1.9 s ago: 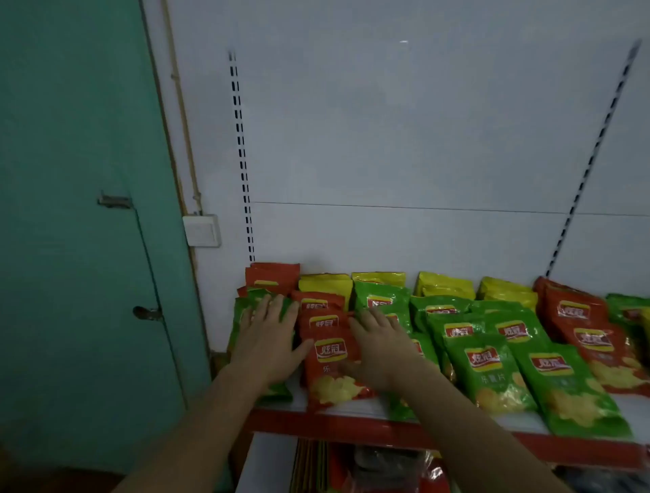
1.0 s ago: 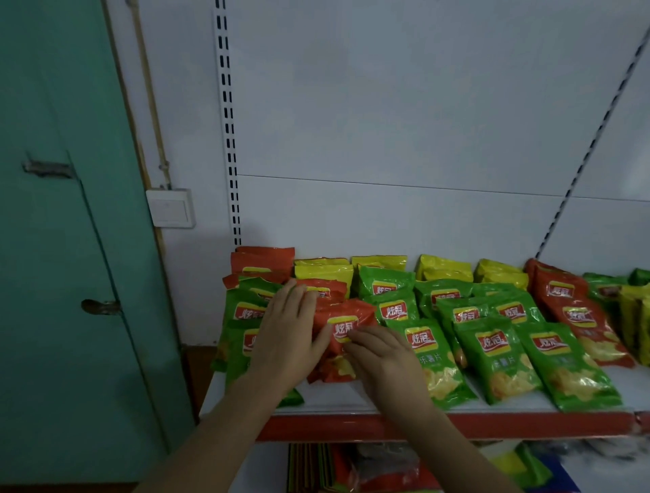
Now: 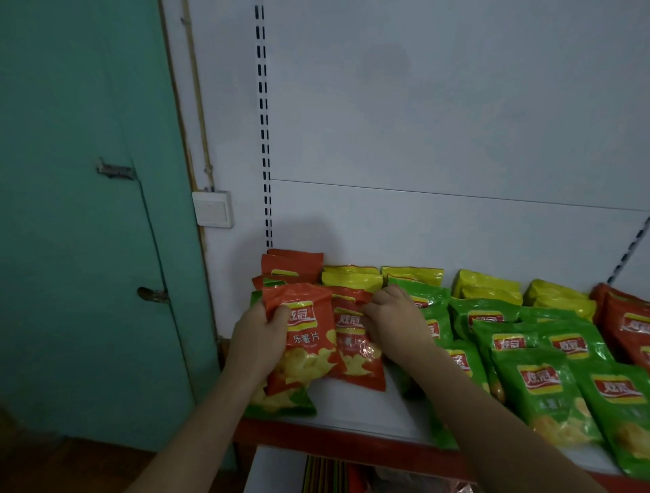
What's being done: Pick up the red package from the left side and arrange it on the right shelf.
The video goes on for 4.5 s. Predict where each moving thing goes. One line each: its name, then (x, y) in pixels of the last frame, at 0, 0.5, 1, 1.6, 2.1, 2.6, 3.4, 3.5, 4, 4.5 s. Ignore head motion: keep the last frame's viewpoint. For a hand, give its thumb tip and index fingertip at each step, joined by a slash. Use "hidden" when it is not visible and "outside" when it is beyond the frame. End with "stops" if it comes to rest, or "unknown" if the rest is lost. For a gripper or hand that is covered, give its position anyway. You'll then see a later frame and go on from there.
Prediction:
red chip bag: (301, 335) (321, 306) (306, 293) (261, 277) (264, 266) (335, 275) outside outside outside outside
red chip bag: (355, 346) (388, 279) (345, 308) (305, 304) (311, 288) (369, 331) outside outside outside outside
red chip bag: (347, 300) hidden hidden (354, 317) (399, 230) (400, 289) outside outside outside outside
left hand: (286, 301)/(290, 305) (307, 273)/(306, 277) (342, 285)/(319, 270) (299, 283)/(276, 273) (301, 267)/(278, 258) (359, 276)/(345, 262) outside outside outside outside
right hand: (362, 320)/(364, 315) (421, 254)/(417, 252) (376, 281)/(377, 265) (356, 312)/(359, 291) (420, 225)/(436, 192) (417, 281)/(444, 252) outside outside outside unknown

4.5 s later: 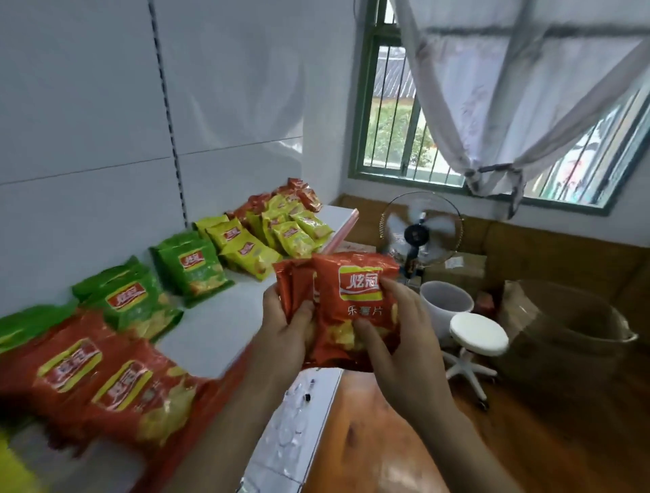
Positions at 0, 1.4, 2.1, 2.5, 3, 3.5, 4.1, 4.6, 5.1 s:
red chip bag: (285, 290) (309, 182) (297, 179) (307, 186) (315, 186) (317, 195) (327, 198) (325, 210) (330, 205)
red chip bag: (304, 300) (318, 186) (300, 190) (308, 195) (326, 189) (316, 206) (317, 192) stops
red chip bag: (355, 308) (337, 190) (303, 203) (298, 209) (297, 201) (296, 192) stops
left hand: (309, 296)/(296, 278) (315, 186)/(303, 186) (296, 184)/(286, 187) (305, 188)/(293, 191) (318, 187)/(303, 188) (310, 200)/(297, 198) (321, 202)/(306, 199) (317, 217)/(301, 209) (315, 225)/(297, 222)
right hand: (359, 324)/(381, 282) (342, 198)/(342, 175) (309, 211)/(303, 195) (303, 224)/(298, 204) (333, 194)/(326, 176) (319, 215)/(313, 197) (328, 197)/(319, 189) (327, 219)/(317, 205) (326, 219)/(317, 209)

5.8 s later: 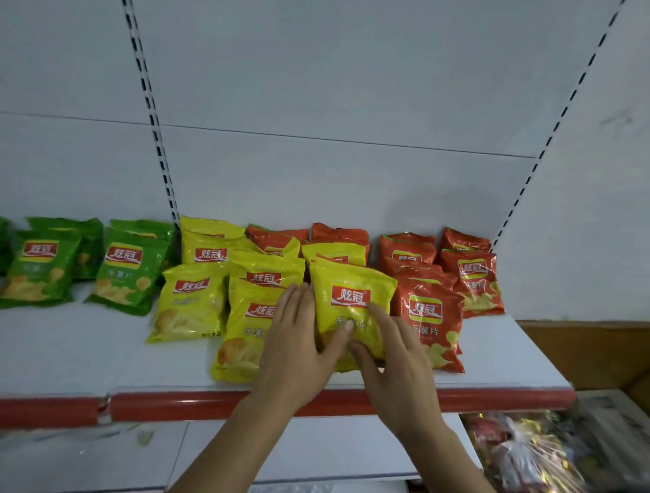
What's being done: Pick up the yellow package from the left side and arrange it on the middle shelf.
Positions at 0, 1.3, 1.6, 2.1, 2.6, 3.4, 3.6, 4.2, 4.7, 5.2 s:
yellow chip bag: (350, 311) (298, 266) (287, 264) (231, 260) (217, 273) outside outside outside hidden hidden
yellow chip bag: hidden (351, 284) (333, 282) (286, 279) (275, 287) (57, 343) outside outside outside hidden
yellow chip bag: (334, 254) hidden hidden (341, 278) (356, 261) (157, 322) outside outside outside outside
left hand: (348, 321)/(322, 289) (304, 267)/(303, 258) (332, 281)/(300, 256) (282, 276)/(246, 259) (270, 284)/(232, 268) (96, 333)/(53, 327) outside outside outside unknown
right hand: (353, 344)/(369, 307) (373, 266)/(375, 252) (369, 266)/(377, 243) (330, 291)/(359, 255) (365, 269)/(370, 239) (152, 351)/(164, 294) outside outside outside outside

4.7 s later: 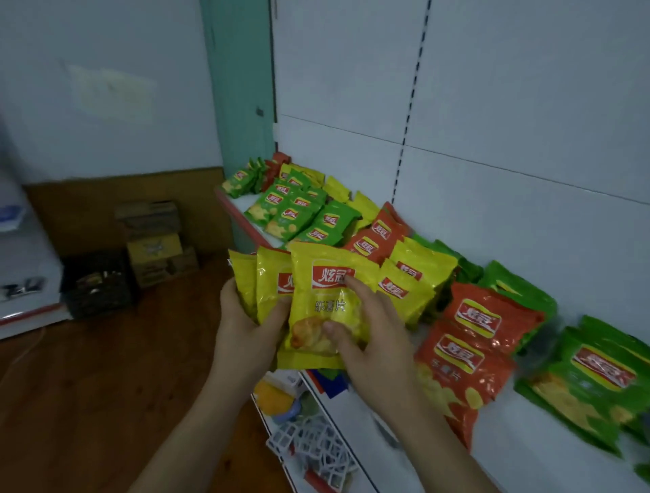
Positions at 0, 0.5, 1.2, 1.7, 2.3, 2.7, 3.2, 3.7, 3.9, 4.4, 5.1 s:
yellow chip bag: (244, 283) (155, 216) (174, 172) (196, 160) (208, 151) (221, 150) (220, 144) (221, 146) (225, 150) stops
yellow chip bag: (275, 295) (191, 230) (197, 189) (220, 180) (232, 175) (242, 175) (242, 169) (241, 167) (265, 173) (271, 190) (256, 164)
yellow chip bag: (329, 305) (229, 235) (222, 192) (246, 176) (277, 181) (284, 188) (275, 185) (268, 169) (266, 162) stops
left hand: (285, 298)/(251, 276) (194, 228)/(171, 217) (197, 182)/(185, 177) (214, 169)/(207, 166) (224, 163)/(225, 162) (234, 162)/(236, 161) (236, 157)/(240, 155) (235, 156)/(245, 157) (237, 158)/(240, 156) (235, 162)/(238, 160) (243, 160)/(250, 156)
right hand: (326, 324)/(342, 278) (219, 243)/(231, 207) (212, 194)/(229, 181) (236, 178)/(251, 170) (270, 189)/(283, 178) (278, 196)/(289, 184) (269, 182)/(284, 178) (239, 170)/(249, 155) (264, 176)/(274, 162) (263, 191)/(282, 181) (243, 165)/(261, 153)

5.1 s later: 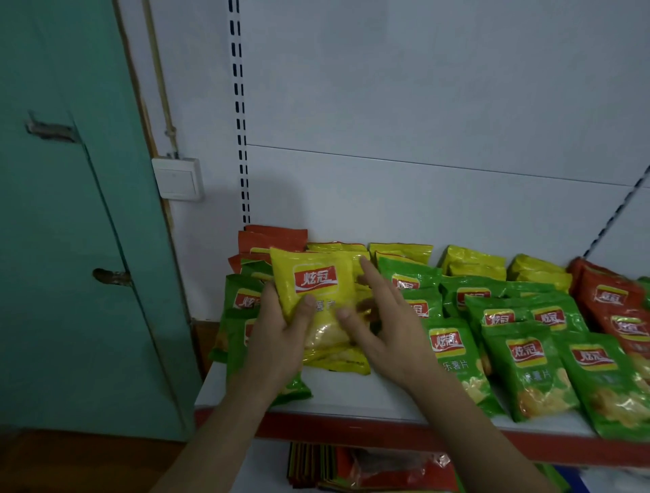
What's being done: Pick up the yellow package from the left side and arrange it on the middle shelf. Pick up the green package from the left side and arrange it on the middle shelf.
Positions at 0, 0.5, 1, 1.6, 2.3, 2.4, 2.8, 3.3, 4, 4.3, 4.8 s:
yellow chip bag: (319, 300) (340, 328) (336, 345) stops
green chip bag: (457, 364) (457, 364) (457, 364) (447, 358) (394, 328) (382, 327) (374, 331) (385, 308) (315, 280) (311, 283) (364, 273)
green chip bag: (420, 308) (420, 308) (420, 308) (420, 308) (420, 308) (420, 308) (414, 323) (443, 316) (369, 310) (368, 317) (409, 311)
green chip bag: (409, 280) (409, 280) (409, 280) (409, 280) (409, 280) (409, 280) (409, 280) (408, 287) (407, 297) (407, 286) (525, 279)
left hand: (310, 294)/(297, 274) (312, 338)/(288, 298) (295, 348)/(281, 314) (395, 378)/(385, 335) (376, 308)/(368, 303) (367, 308)/(358, 300) (362, 311)/(356, 301) (399, 280)/(385, 272) (370, 299)/(335, 276) (367, 304)/(331, 283) (415, 303)/(371, 276)
right hand: (342, 310)/(363, 259) (344, 340)/(367, 301) (330, 358)/(359, 317) (423, 387)/(450, 355) (448, 367)/(453, 333) (431, 352)/(451, 318) (413, 348)/(433, 310) (444, 342)/(466, 294) (405, 321)/(431, 287) (407, 312)/(427, 273) (525, 316)/(545, 267)

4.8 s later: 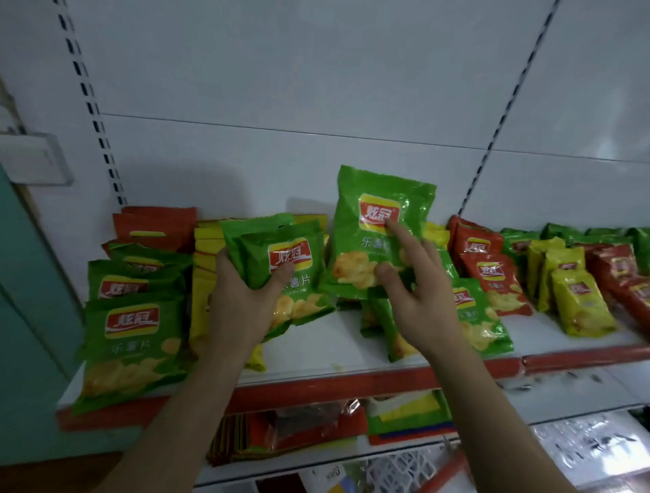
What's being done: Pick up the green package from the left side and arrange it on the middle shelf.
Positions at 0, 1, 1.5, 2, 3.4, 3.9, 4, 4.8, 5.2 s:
green chip bag: (239, 244) (612, 306) outside outside outside outside outside outside outside
green chip bag: (287, 276) (597, 328) outside outside outside outside outside (629, 280) outside
green chip bag: (379, 234) outside outside outside outside outside outside outside outside
left hand: (290, 268)/(250, 247) (618, 329)/(586, 293) outside outside outside/(627, 231) outside outside outside outside
right hand: (384, 267)/(395, 222) outside outside outside (617, 288)/(619, 260) outside outside (637, 285)/(627, 261) outside

